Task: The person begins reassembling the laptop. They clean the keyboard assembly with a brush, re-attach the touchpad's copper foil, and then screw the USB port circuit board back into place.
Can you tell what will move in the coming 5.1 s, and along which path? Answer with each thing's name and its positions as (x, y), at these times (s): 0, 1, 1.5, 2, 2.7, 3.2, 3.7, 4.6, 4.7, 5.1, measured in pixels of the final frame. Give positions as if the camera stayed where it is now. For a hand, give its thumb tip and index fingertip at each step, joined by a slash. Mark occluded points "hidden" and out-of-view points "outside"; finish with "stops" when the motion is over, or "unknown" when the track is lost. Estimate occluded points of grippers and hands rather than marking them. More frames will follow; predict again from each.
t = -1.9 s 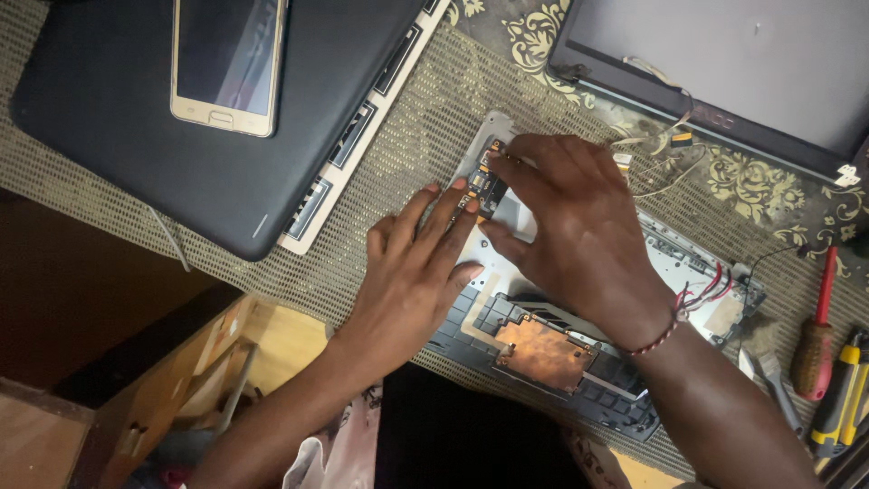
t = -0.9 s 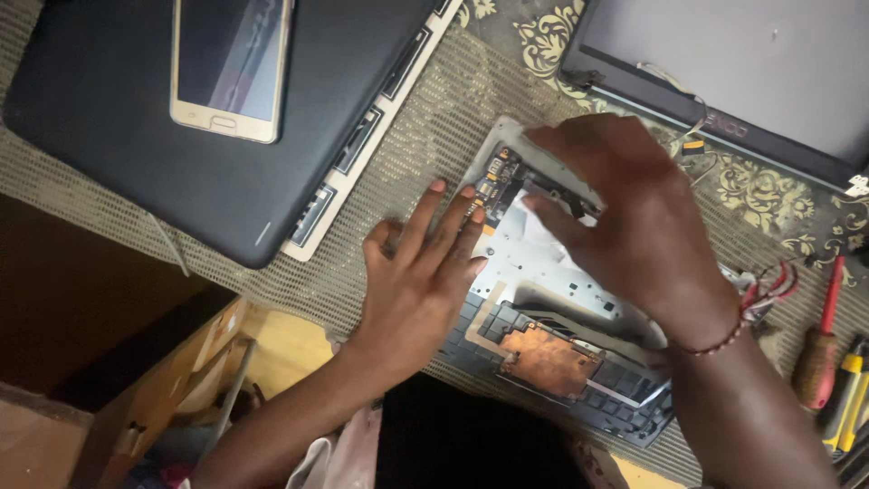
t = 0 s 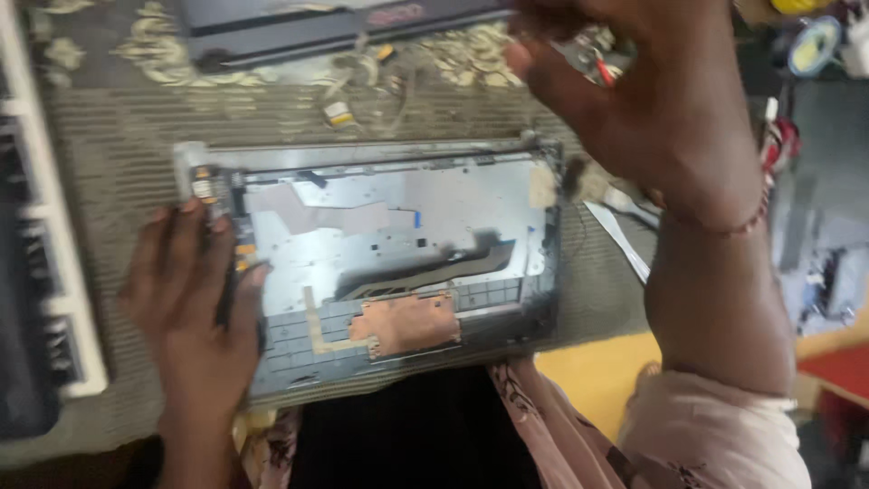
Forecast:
small USB port circuit board: (220, 211) (222, 225) (216, 225) (215, 227) (217, 249) (210, 258) (217, 257) (223, 236) (218, 240) (216, 244)
left hand: (258, 263)/(228, 226) (220, 279)/(171, 236) (201, 273)/(187, 243) (208, 275)/(174, 235) (162, 286)/(128, 238) (138, 292)/(104, 243) (163, 289)/(145, 255) (306, 341)/(236, 301) (300, 338)/(235, 300) (259, 359)/(198, 315)
right hand: (513, 35)/(527, 37) (418, 193)/(402, 160) (205, 247)/(173, 193) (206, 254)/(154, 194) (242, 281)/(173, 238) (211, 292)/(150, 238) (211, 289)/(149, 237) (230, 299)/(197, 270) (226, 298)/(182, 275) (238, 295)/(191, 276)

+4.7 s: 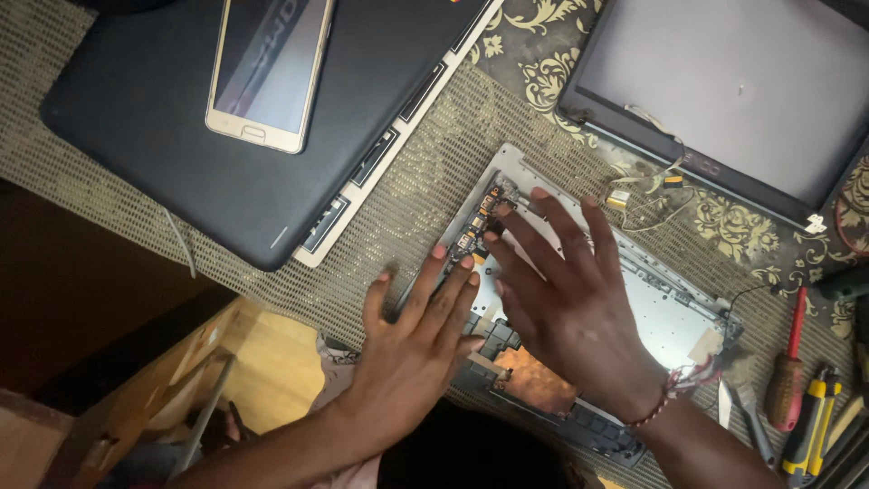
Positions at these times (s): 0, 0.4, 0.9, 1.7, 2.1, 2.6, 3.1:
small USB port circuit board: (482, 224) (483, 228) (484, 242) (487, 232) (495, 230) (514, 241) (514, 241)
left hand: (487, 337)/(475, 278) (464, 334)/(460, 274) (408, 306)/(464, 253) (455, 296)/(488, 255) (455, 289)/(492, 258) (465, 284)/(494, 265) (458, 285)/(486, 251)
right hand: (497, 278)/(488, 243) (496, 279)/(476, 243) (537, 282)/(503, 224) (528, 287)/(518, 211) (530, 273)/(531, 201) (716, 367)/(744, 323) (811, 473)/(818, 469)

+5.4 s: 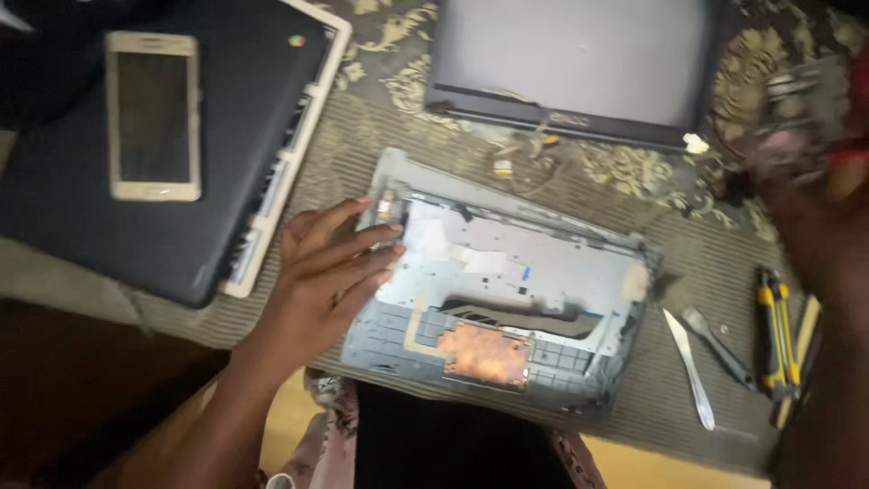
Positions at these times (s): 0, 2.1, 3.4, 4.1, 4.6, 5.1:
red screwdriver: (849, 163) (701, 416) (676, 415) (716, 386) (703, 375) (689, 371)
clear plastic box of screws: (804, 111) (495, 337) (494, 335) (360, 94) (453, 29) (464, 42)
tiny black screw: hidden hidden hidden (567, 304) (556, 300) (543, 302)
left hand: (388, 275)/(402, 251) (455, 335)/(468, 288) (454, 334)/(465, 282) (309, 72)/(315, 38) outside unknown
right hand: (748, 156)/(815, 102) (758, 424)/(709, 403) (729, 487)/(770, 453) (814, 408)/(761, 383) (763, 401)/(796, 386) (722, 396)/(767, 384)

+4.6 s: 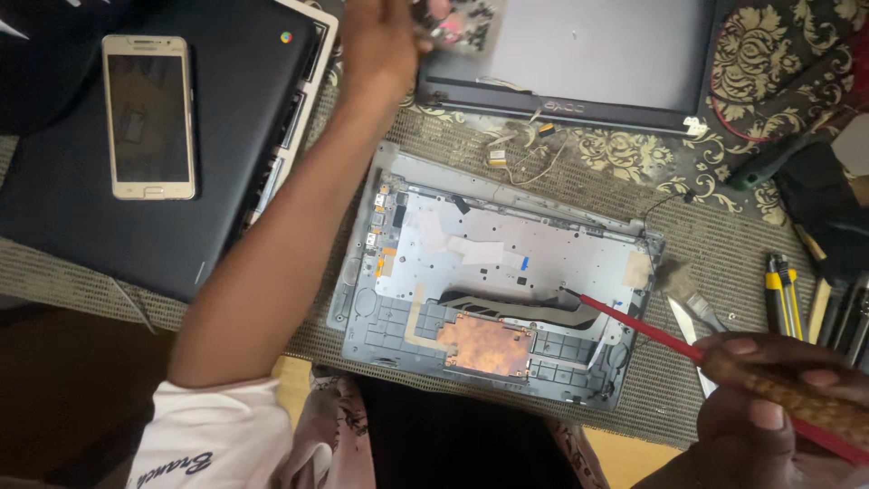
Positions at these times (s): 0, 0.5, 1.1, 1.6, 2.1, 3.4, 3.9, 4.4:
red screwdriver: (717, 361) (700, 357) (664, 344) (639, 372) (638, 373) (622, 349) (585, 296) (493, 227)
clear plastic box of screws: (459, 23) (470, 37) (486, 58) stops
tiny black screw: (565, 289) (551, 291) (516, 289) hidden hidden hidden (445, 277) (383, 238)
right hand: (779, 387)/(814, 372) (737, 382)/(783, 370) (698, 363)/(742, 351) (666, 408)/(723, 397) (674, 414)/(726, 403) (653, 368)/(725, 366) (643, 317)/(680, 273) (527, 224)/(546, 200)

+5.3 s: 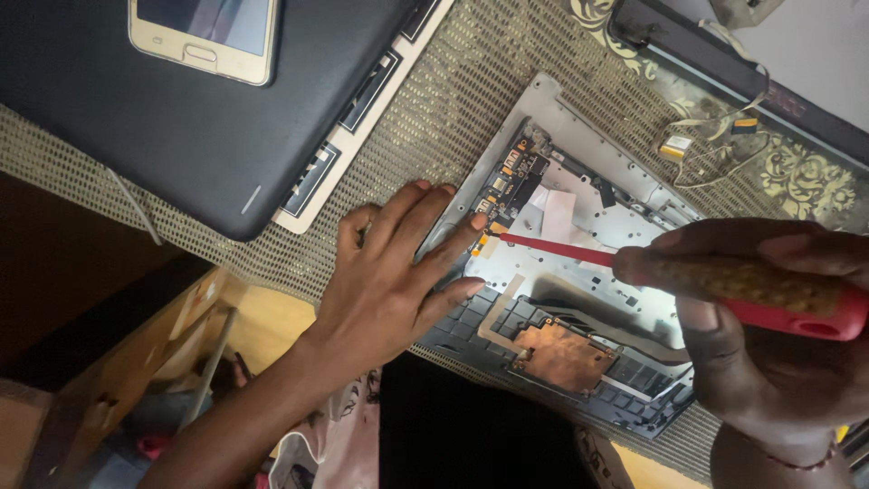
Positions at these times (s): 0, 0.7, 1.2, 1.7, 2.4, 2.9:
red screwdriver: (649, 268) (616, 279) hidden hidden (555, 303) (559, 307)
right hand: (696, 281)/(771, 245) (593, 303)/(620, 275) unknown

